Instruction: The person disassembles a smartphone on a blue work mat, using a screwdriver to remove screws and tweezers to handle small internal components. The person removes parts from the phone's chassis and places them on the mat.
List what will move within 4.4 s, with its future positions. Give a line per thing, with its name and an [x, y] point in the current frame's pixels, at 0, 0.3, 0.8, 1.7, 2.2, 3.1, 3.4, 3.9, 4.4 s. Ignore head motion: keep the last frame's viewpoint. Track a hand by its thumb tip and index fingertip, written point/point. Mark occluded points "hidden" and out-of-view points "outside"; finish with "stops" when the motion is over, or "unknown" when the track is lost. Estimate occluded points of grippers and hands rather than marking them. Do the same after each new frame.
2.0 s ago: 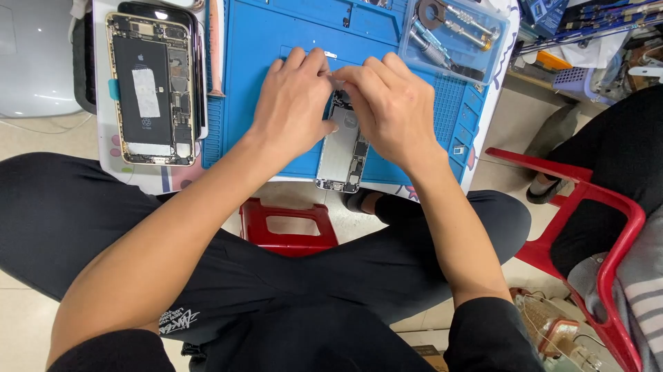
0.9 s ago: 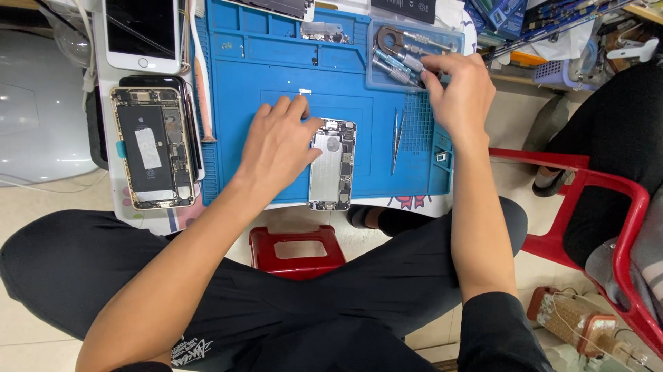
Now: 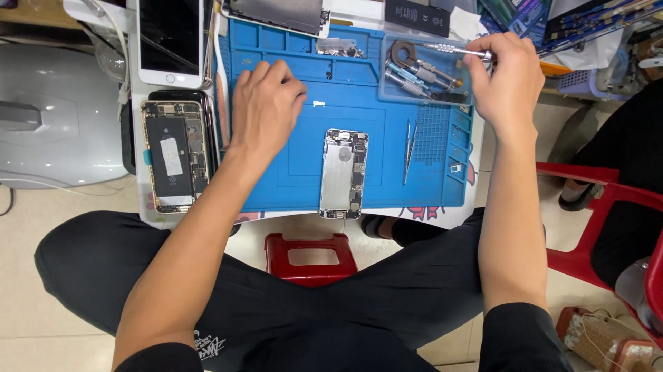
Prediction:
silver knurled screwdriver: [456, 51] [481, 99] [417, 149] [414, 161] [412, 162] [417, 163] [416, 163] [415, 159] [416, 153]
left hand: [302, 95]/[300, 91] [302, 105]/[297, 100] [311, 103]/[304, 105] [343, 128]/[353, 133] [348, 132]/[359, 134] [351, 140]/[362, 141] [349, 138]/[361, 139] [349, 136]/[360, 137] [341, 130]/[360, 135]
right hand: [469, 55]/[471, 51] [470, 100]/[475, 93] [400, 149]/[397, 143] [376, 148]/[380, 146] [375, 150]/[378, 148] [377, 152]/[381, 151] [378, 150]/[381, 147] [377, 149]/[380, 145] [379, 142]/[379, 138]

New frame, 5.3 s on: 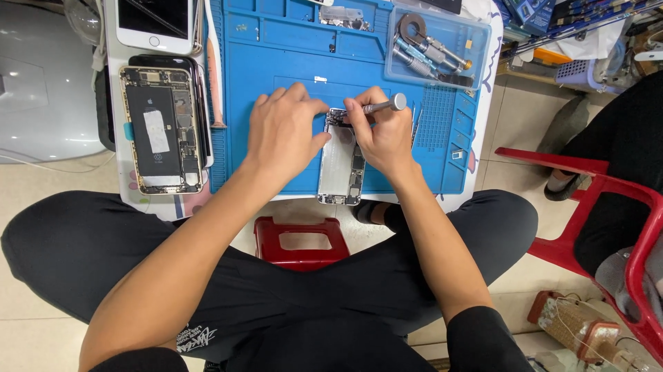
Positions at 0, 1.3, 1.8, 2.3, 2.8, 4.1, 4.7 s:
silver knurled screwdriver: [375, 107] [358, 106] [353, 108] [344, 111] stops
left hand: [318, 136]/[322, 112] [331, 126]/[333, 114] [337, 119]/[334, 119] [338, 116]/[337, 114] [336, 126]/[339, 108] stops
right hand: [347, 98]/[352, 113] [333, 103]/[340, 95] [362, 111]/[368, 93] [346, 105]/[350, 100] [362, 100]/[351, 97] [352, 101]/[358, 95] [359, 99]/[355, 98]

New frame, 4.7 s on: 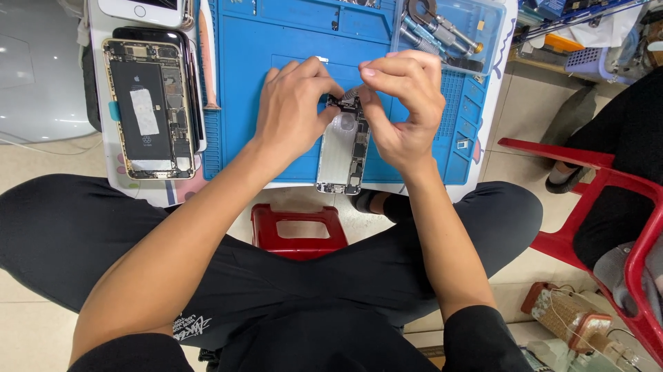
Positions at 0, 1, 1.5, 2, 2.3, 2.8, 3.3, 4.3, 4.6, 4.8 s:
silver knurled screwdriver: [354, 91] [363, 88] [507, 31] [471, 13] stops
curved metal tweezers: hidden hidden [417, 122] [417, 122] [417, 122] [416, 100] [362, 73] [365, 68] [370, 76] [371, 94]
small silver bracket: [322, 59] [322, 59] [322, 59] [322, 59] [322, 59] [322, 59] [322, 59] [336, 62] [340, 63] [345, 82]
left hand: [338, 111]/[341, 95] [338, 109]/[340, 95] [336, 127]/[332, 110] [337, 131]/[331, 111] [336, 129]/[331, 108] [334, 131]/[332, 111] [333, 134]/[333, 111] [337, 105]/[334, 93] [338, 55]/[339, 72] [340, 73]/[344, 87]
right hand: [366, 80]/[362, 79] [360, 85]/[370, 71] [545, 26]/[561, 16] [503, 21]/[510, 16] [484, 38]/[479, 34] [411, 106]/[418, 103] [354, 71]/[354, 63] [364, 67]/[360, 64] [375, 73]/[366, 70] [379, 91]/[370, 93]

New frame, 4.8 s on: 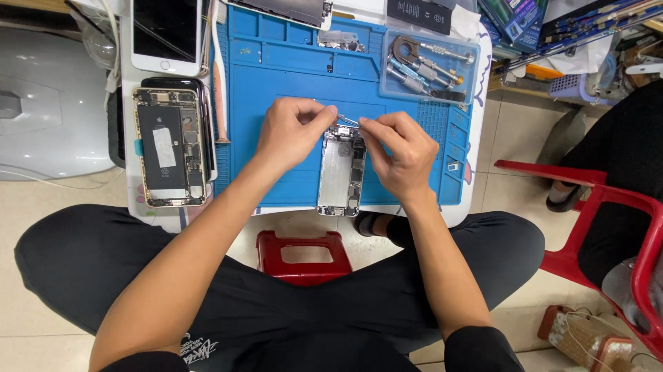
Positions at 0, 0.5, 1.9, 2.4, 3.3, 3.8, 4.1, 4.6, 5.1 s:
curved metal tweezers: [360, 125] [371, 140] [359, 149] [361, 150] [356, 139] [355, 138] [355, 138] [376, 116] [395, 107]
small silver bracket: [338, 116] [349, 121] [339, 132] stops
left hand: [333, 108]/[337, 120] [349, 115]/[354, 122] [330, 136]/[332, 134] [329, 135]/[333, 138] [325, 134]/[330, 134] [319, 142]/[326, 126] [318, 142]/[326, 125] [295, 98]/[299, 82] [305, 116]/[309, 110]
right hand: [367, 123]/[359, 124] [368, 141]/[364, 135] [362, 147]/[356, 144] [362, 148]/[358, 146] [348, 139]/[343, 134] [347, 140]/[342, 136] [348, 140]/[342, 135] [373, 125]/[377, 109] [386, 101]/[386, 92]

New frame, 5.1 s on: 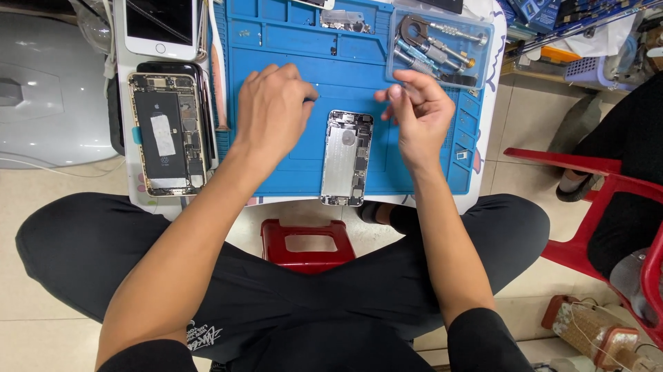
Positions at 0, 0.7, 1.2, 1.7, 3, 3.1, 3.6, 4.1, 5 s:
curved metal tweezers: [404, 93] [362, 96] [365, 98] [367, 98] [388, 148] [386, 148] [382, 150] stops
left hand: [310, 103]/[313, 96] [308, 104]/[311, 96] [307, 101]/[312, 96] [305, 108]/[311, 100] [345, 156]/[341, 121] [345, 156]/[341, 122] [343, 156]/[341, 121] stops
right hand: [394, 87]/[394, 77] [344, 94]/[340, 98] [344, 95]/[341, 99] [346, 93]/[341, 95] [371, 132]/[370, 132] [369, 133]/[368, 133] [363, 135]/[361, 136] stops

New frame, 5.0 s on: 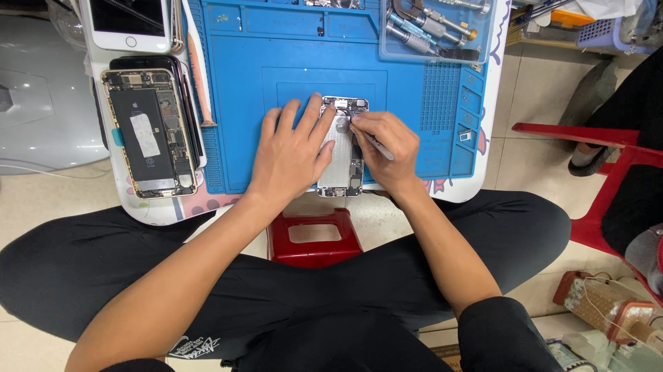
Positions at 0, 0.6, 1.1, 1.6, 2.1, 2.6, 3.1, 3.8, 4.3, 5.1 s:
gray-handled screwdriver: [435, 28] [435, 28] [435, 28] [435, 28] [435, 28] [435, 28] [434, 27] [455, 44] [399, 83] [369, 97]
curved metal tweezers: [373, 141] [374, 140] [374, 140] [373, 142] [415, 119] [412, 136] stops
right hand: [354, 122]/[349, 124] [354, 122]/[351, 123] [353, 122]/[349, 124] [354, 123]/[349, 124] [405, 100]/[396, 96] [424, 127]/[403, 122] [447, 29]/[445, 25] [453, 40]/[456, 41] [384, 89]/[386, 80] [352, 101]/[352, 98]

